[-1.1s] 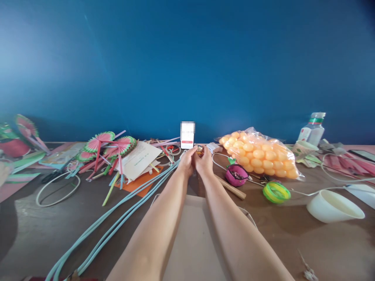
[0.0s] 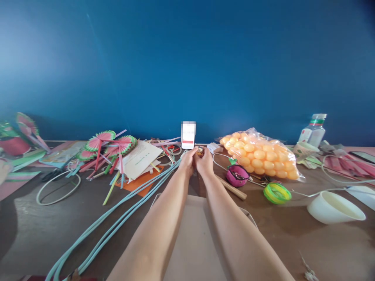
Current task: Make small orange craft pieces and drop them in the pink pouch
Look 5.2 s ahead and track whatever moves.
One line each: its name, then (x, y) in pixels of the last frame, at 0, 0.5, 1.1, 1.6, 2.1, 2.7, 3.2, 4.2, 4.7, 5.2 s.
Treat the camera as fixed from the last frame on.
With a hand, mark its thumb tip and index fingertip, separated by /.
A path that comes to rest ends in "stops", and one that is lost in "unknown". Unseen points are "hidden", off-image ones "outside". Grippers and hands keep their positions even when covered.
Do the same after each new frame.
small orange craft piece: (200, 151) (200, 152) (194, 153) (194, 153) (195, 153) (194, 154) (193, 153) (192, 154) (193, 153) (195, 151)
left hand: (199, 146)/(200, 147) (197, 146)/(199, 147) (192, 147)/(193, 149) (192, 147)/(194, 149) (193, 147)/(194, 150) (193, 148)/(194, 150) (190, 146)/(192, 149) (191, 147)/(192, 150) (193, 145)/(193, 149) (194, 143)/(195, 148)
right hand: (194, 152)/(198, 148) (195, 152)/(198, 147) (205, 145)/(208, 138) (220, 147)/(218, 149) (242, 175)/(237, 177) (238, 169)/(237, 168) (202, 140)/(205, 142) (196, 151)/(196, 150) (196, 151)/(199, 152) (197, 151)/(200, 151)

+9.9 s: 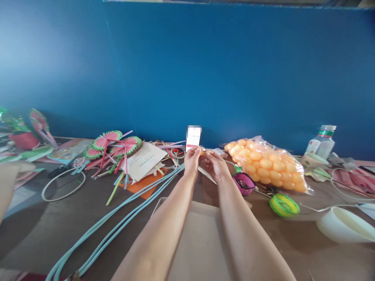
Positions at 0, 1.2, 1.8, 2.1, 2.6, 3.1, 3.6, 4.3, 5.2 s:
small orange craft piece: (203, 151) (201, 152) (200, 153) (201, 153) (201, 153) (199, 154) (189, 154) stops
wooden-handled hammer: (212, 178) (212, 178) (212, 178) (212, 178) (212, 178) (212, 178) (230, 191) (227, 179) (227, 179)
left hand: (201, 146)/(199, 148) (199, 146)/(200, 149) (196, 147)/(199, 150) (199, 146)/(201, 150) (198, 146)/(200, 150) (198, 146)/(199, 151) (185, 148)/(186, 151) (185, 152)/(187, 153) (185, 152)/(188, 154)
right hand: (206, 152)/(207, 153) (205, 152)/(207, 155) (203, 152)/(203, 151) (204, 151)/(202, 151) (205, 149)/(203, 152) (203, 151)/(201, 151) (201, 171)/(201, 168) (203, 159)/(202, 154) (203, 159)/(202, 154)

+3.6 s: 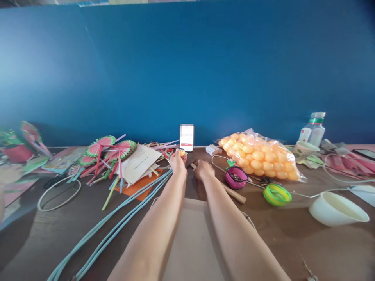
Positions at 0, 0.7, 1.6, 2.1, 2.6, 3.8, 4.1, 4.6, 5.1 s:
wooden-handled hammer: (222, 186) (216, 174) (217, 174) (217, 174) (217, 173) (216, 173) (217, 173) (216, 174) (219, 177)
right hand: (196, 168)/(196, 165) (196, 157)/(195, 152) (196, 156)/(194, 151) (197, 156)/(195, 151) (197, 155)/(195, 150) (196, 155)/(195, 150) (197, 155)/(195, 150) (196, 156)/(195, 151) (198, 159)/(197, 155)

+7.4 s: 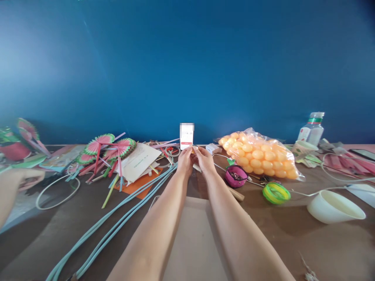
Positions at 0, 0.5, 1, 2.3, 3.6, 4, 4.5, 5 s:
left hand: (193, 143)/(194, 147) (193, 143)/(194, 146) (193, 143)/(194, 147) (185, 147)/(188, 149) (189, 147)/(190, 152) (188, 148)/(190, 152) (186, 149)/(187, 151) (186, 149)/(188, 150)
right hand: (194, 146)/(192, 146) (195, 146)/(192, 147) (195, 146)/(193, 148) (203, 145)/(202, 147) (239, 176)/(233, 176) (219, 150)/(220, 150) (198, 147)/(200, 147) (192, 150)/(194, 150)

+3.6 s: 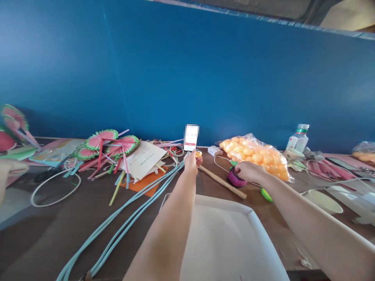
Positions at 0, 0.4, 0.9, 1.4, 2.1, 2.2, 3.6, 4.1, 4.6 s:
right hand: (242, 176)/(237, 176) (227, 151)/(227, 152) (205, 148)/(206, 148) (201, 151)/(202, 151) stops

